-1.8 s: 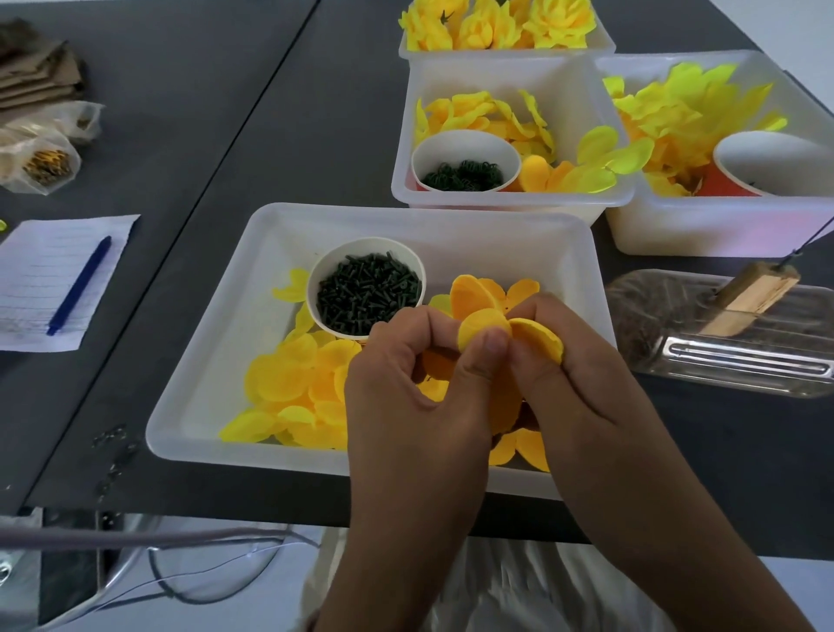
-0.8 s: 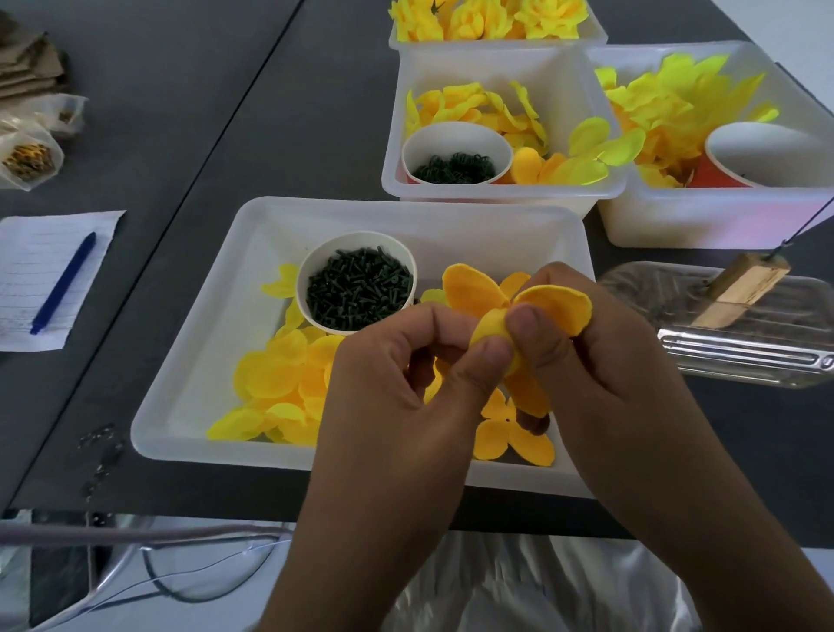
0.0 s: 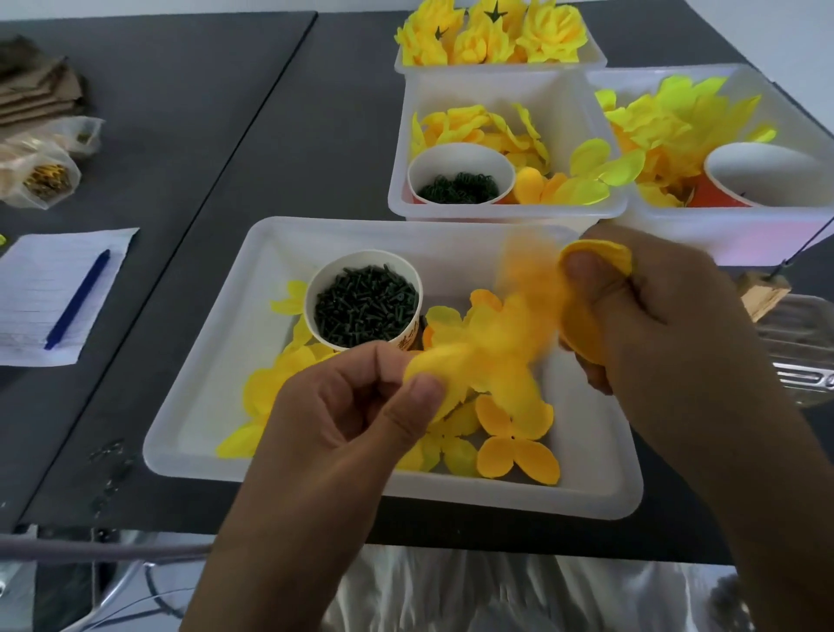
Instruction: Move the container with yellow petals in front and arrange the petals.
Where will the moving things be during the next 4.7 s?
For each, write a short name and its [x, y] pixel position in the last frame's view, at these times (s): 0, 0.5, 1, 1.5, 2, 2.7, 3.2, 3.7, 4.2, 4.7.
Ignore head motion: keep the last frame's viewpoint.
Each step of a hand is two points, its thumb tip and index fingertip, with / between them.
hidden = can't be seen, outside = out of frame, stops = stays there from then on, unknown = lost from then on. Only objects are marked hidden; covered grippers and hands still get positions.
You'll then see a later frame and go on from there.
orange-yellow petal stack: [571, 289] [653, 224] [490, 383] [490, 383] [490, 383] [490, 383] [490, 383] [504, 385] [476, 347] [480, 344]
yellow fabric petal layer: [476, 358] [279, 371] [412, 339] [422, 350] [415, 352] [378, 350] [283, 381] hidden hidden hidden
yellow fabric petal layer: hidden hidden hidden hidden hidden [454, 350] [477, 324] [467, 327] hidden hidden
left hand: [470, 395]/[456, 410] [239, 445]/[279, 396] [401, 347]/[394, 375] [435, 350]/[416, 296] [428, 329]/[406, 294] [361, 341]/[354, 362] [249, 336]/[254, 318] [395, 327]/[406, 308] [475, 352]/[477, 314] [486, 348]/[490, 318]
right hand: [580, 229]/[580, 297] [568, 252]/[583, 318] [436, 373]/[410, 291] [426, 385]/[442, 430] [436, 402]/[457, 438] [448, 316]/[502, 378] [466, 290]/[480, 313] [497, 341]/[513, 339] [493, 387]/[504, 395] [505, 371]/[528, 394]

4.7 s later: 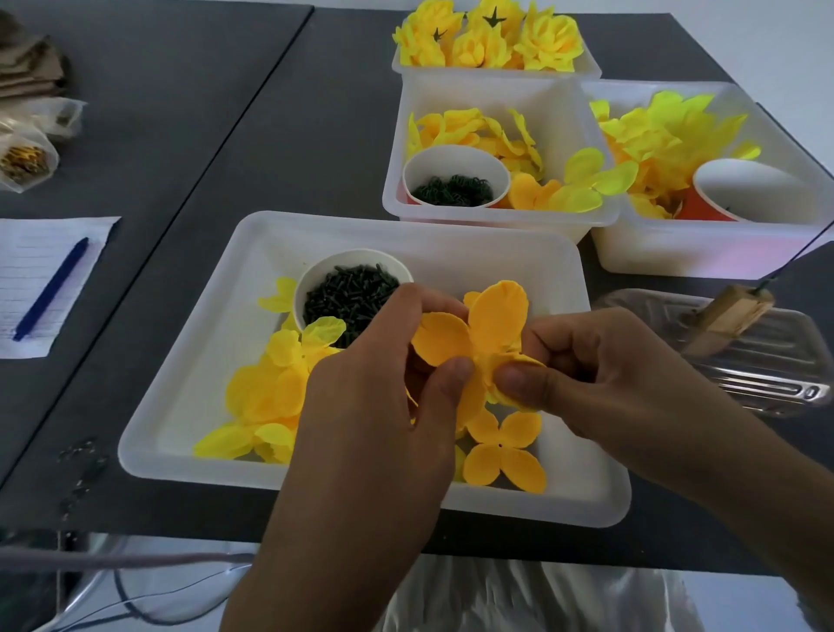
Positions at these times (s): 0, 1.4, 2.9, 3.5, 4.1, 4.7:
orange-yellow petal stack: [480, 349] [500, 350] [512, 331] [482, 367] [565, 336] [543, 339]
yellow fabric petal layer: hidden hidden [461, 329] [421, 363] [412, 356] [282, 386]
left hand: [483, 353]/[488, 323] [544, 339]/[500, 336] [443, 344]/[441, 341] [478, 343]/[451, 359] [392, 312]/[376, 366] [382, 326]/[361, 285]
right hand: [501, 376]/[521, 400] [505, 370]/[497, 359] [540, 315]/[530, 329] [455, 354]/[486, 369] [568, 299]/[590, 312] [535, 308]/[577, 291]

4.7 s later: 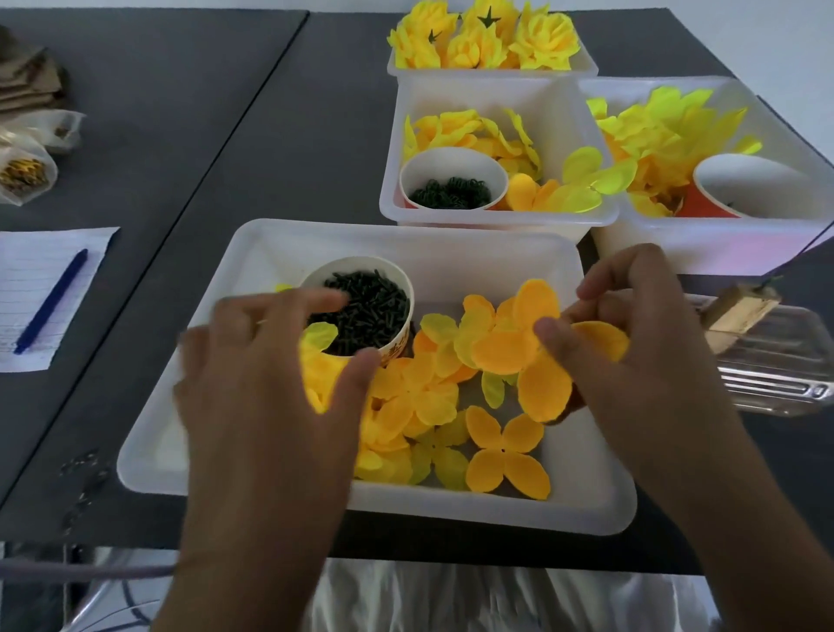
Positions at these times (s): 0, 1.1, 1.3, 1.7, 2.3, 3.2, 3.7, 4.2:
orange-yellow petal stack: [542, 347] [490, 404] [492, 413] [497, 421] [506, 425] [508, 433] [510, 432] [502, 402]
left hand: [379, 335]/[358, 293] [535, 374]/[511, 374] [555, 378]/[512, 381] [528, 369]/[498, 383] [538, 378]/[515, 387] [540, 408]/[518, 394] [536, 396]/[515, 397] [491, 350]/[491, 367]
right hand: [534, 313]/[576, 296] [486, 401]/[451, 359] [487, 406]/[456, 360] [492, 414]/[452, 372] [525, 437]/[470, 376] [518, 436]/[462, 378] [517, 429]/[459, 388] [499, 388]/[476, 368]

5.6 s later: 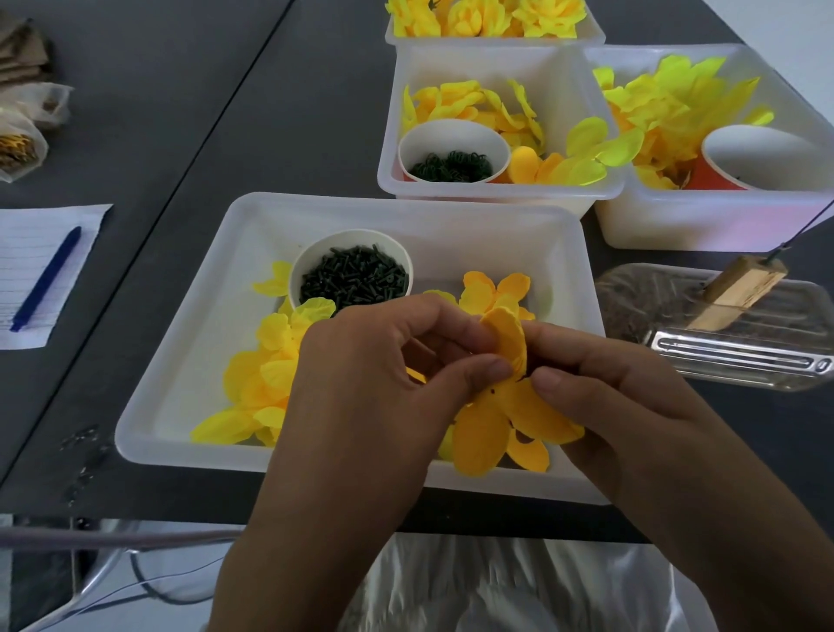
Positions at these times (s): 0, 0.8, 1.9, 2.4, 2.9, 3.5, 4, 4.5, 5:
orange-yellow petal stack: [502, 391] [518, 380] [509, 358] [516, 318] [581, 281] [495, 320] [595, 257] [520, 321] [522, 328]
yellow fabric petal layer: hidden hidden [519, 318] [481, 331] [472, 289] [425, 317] [300, 336] [249, 362] [249, 362]
left hand: [527, 360]/[513, 344] [509, 359]/[517, 371] [485, 337]/[495, 337] [518, 320]/[496, 334] [418, 313]/[436, 352] [488, 323]/[478, 323] [359, 322]/[337, 335] [466, 324]/[468, 284] [584, 347]/[557, 303]
right hand: [535, 376]/[483, 333] [533, 368]/[493, 299] [502, 345]/[489, 377] [503, 328]/[519, 344] [596, 275]/[593, 300] [464, 325]/[490, 345] [573, 257]/[575, 289] [491, 373]/[513, 315] [491, 356]/[494, 357]

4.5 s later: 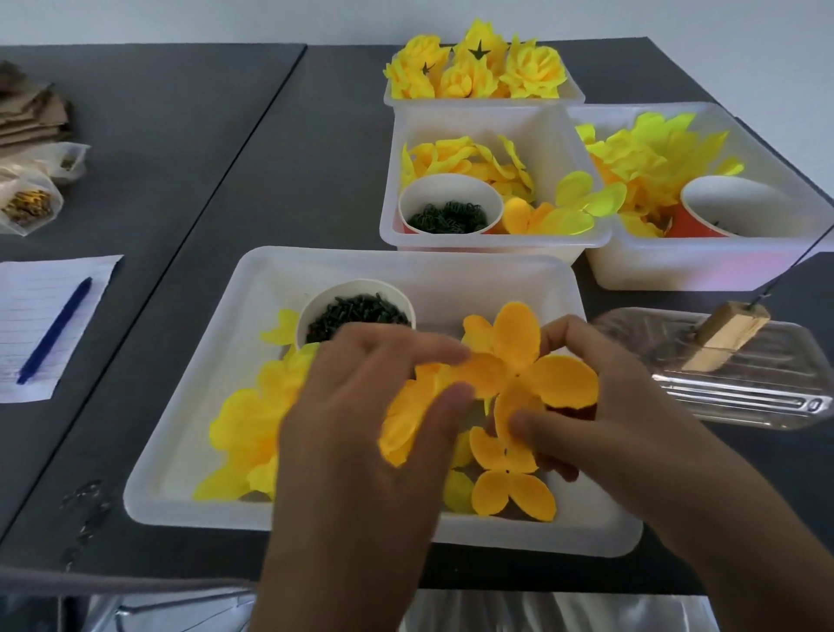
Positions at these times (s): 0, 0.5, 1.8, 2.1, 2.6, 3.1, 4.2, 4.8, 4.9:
orange-yellow petal stack: [521, 374] [524, 382] [499, 390] [521, 400] [519, 407] [524, 367] [547, 376] [567, 365] [538, 365]
yellow fabric petal layer: hidden hidden hidden hidden [464, 373] [521, 385] [484, 419] [291, 445] [291, 445]
left hand: [472, 383]/[472, 343] [584, 405]/[556, 358] [513, 382]/[507, 397] [508, 394]/[512, 407] [448, 391]/[448, 405] [538, 410]/[513, 386] [509, 415]/[495, 431] [323, 386]/[290, 340] [362, 364]/[347, 314]
right hand: [496, 425]/[515, 368] [496, 407]/[498, 410] [504, 366]/[479, 384] [535, 375]/[524, 394] [499, 402]/[501, 451] [510, 391]/[525, 428] [513, 349]/[520, 383] [526, 386]/[548, 391] [513, 387]/[525, 400]

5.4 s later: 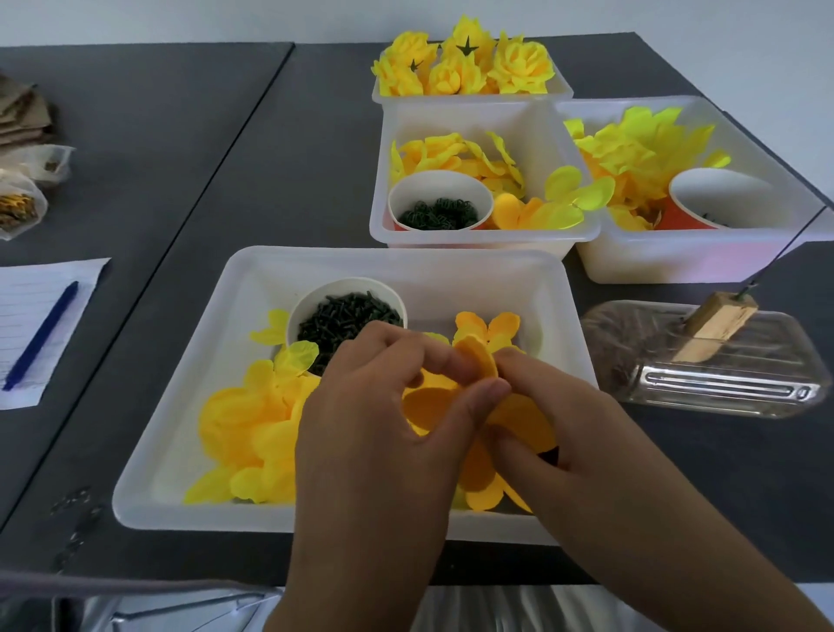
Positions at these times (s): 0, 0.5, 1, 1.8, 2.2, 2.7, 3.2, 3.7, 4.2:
orange-yellow petal stack: [480, 404] [497, 423] [485, 413] [486, 426] [494, 387] [486, 396] [464, 393] [551, 350] [575, 331]
yellow fabric petal layer: hidden hidden hidden hidden [461, 363] [478, 399] [412, 389] [428, 390] [438, 376]
left hand: [519, 381]/[487, 376] [515, 398]/[493, 379] [515, 389]/[505, 385] [478, 408]/[476, 418] [457, 398]/[454, 391] [524, 404]/[479, 384] [454, 401]/[439, 407] [427, 387]/[411, 391] [441, 376]/[426, 381]
right hand: [475, 417]/[457, 406] [489, 436]/[464, 411] [483, 427]/[457, 396] [486, 384]/[488, 436] [512, 375]/[495, 391] [459, 387]/[485, 411] [434, 401]/[464, 403] [536, 346]/[562, 384] [559, 321]/[578, 363]

